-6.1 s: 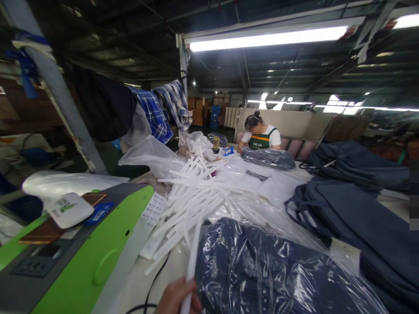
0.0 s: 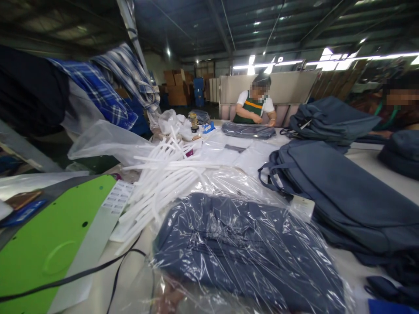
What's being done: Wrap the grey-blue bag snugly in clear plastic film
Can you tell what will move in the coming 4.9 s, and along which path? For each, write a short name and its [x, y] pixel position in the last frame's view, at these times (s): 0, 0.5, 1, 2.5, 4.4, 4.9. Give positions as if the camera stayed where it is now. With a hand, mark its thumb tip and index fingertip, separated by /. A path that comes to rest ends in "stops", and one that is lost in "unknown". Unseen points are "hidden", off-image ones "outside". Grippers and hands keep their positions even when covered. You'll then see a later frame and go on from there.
grey-blue folded bag: hidden [244, 252] [246, 248] [250, 255] [241, 250] [222, 246]
clear plastic film bag: hidden [245, 264] [245, 269] [245, 270] [237, 264] [222, 261]

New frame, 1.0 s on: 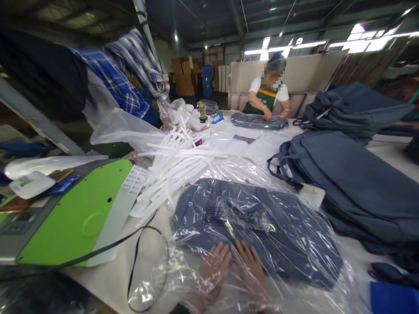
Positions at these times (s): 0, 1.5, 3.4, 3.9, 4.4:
grey-blue folded bag: [252, 229] [255, 235] [248, 230] [228, 227] [229, 226]
clear plastic film bag: [250, 246] [250, 248] [243, 242] [229, 239] [232, 242]
left hand: [224, 265]/[231, 255] [228, 262]/[236, 251] [229, 262]/[240, 254] [224, 264]/[235, 254] [223, 260]/[236, 253]

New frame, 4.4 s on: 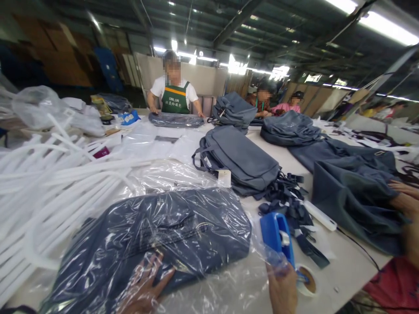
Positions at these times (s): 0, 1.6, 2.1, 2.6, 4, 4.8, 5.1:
grey-blue folded bag: [160, 244] [167, 243] [171, 241] [181, 241] stops
clear plastic film bag: [167, 260] [172, 267] [176, 266] [182, 267] [171, 256] [179, 263] [178, 265]
left hand: [160, 289]/[173, 270] [169, 292]/[173, 269] [154, 285]/[173, 269] [158, 293]/[175, 269] outside unknown

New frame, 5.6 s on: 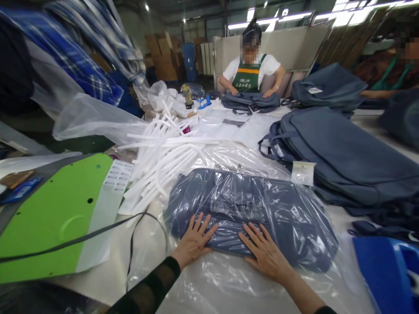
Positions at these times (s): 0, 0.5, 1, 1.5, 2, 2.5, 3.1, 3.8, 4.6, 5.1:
left hand: [208, 249]/[218, 225] [209, 242]/[219, 232] [214, 243]/[225, 236] [215, 236]/[224, 229] [218, 237]/[222, 226] [216, 236]/[223, 226] [197, 235]/[207, 227] [184, 229]/[192, 222] [176, 244]/[192, 230] [237, 255]/[247, 232]
right hand: [242, 255]/[238, 233] [261, 252]/[251, 239] [235, 301]/[222, 285] [222, 312]/[214, 301] [224, 238]/[220, 224] [286, 250]/[277, 233] [297, 252]/[286, 234] [305, 253]/[288, 234] [295, 263]/[286, 244] [296, 263]/[285, 243]

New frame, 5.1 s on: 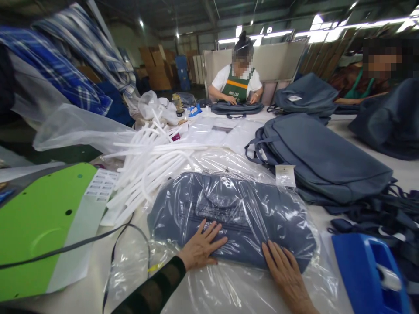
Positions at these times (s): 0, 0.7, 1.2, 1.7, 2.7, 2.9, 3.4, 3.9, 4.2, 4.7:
grey-blue folded bag: [230, 218] [228, 218] [226, 217] [222, 217] [221, 216] [219, 217] [216, 216] stops
clear plastic film bag: [229, 239] [227, 243] [221, 244] [216, 238] [220, 229] [219, 229] [217, 220] stops
right hand: [277, 263]/[265, 244] outside [212, 313]/outside [212, 297]/[206, 309] [245, 252]/[238, 239] [281, 288]/[270, 269] [332, 273]/[326, 270] [357, 284]/[336, 261] [349, 282]/[337, 281] unknown

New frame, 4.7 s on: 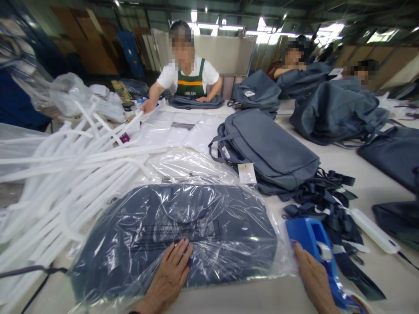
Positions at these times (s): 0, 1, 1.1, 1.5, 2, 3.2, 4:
grey-blue folded bag: [177, 239] [178, 235] [177, 233] [176, 231] [171, 230] [173, 232] [168, 233]
clear plastic film bag: [181, 241] [182, 235] [182, 234] [179, 231] [175, 231] [176, 233] [171, 234]
left hand: [185, 263]/[194, 247] [201, 237]/[201, 237] [201, 237]/[200, 241] stops

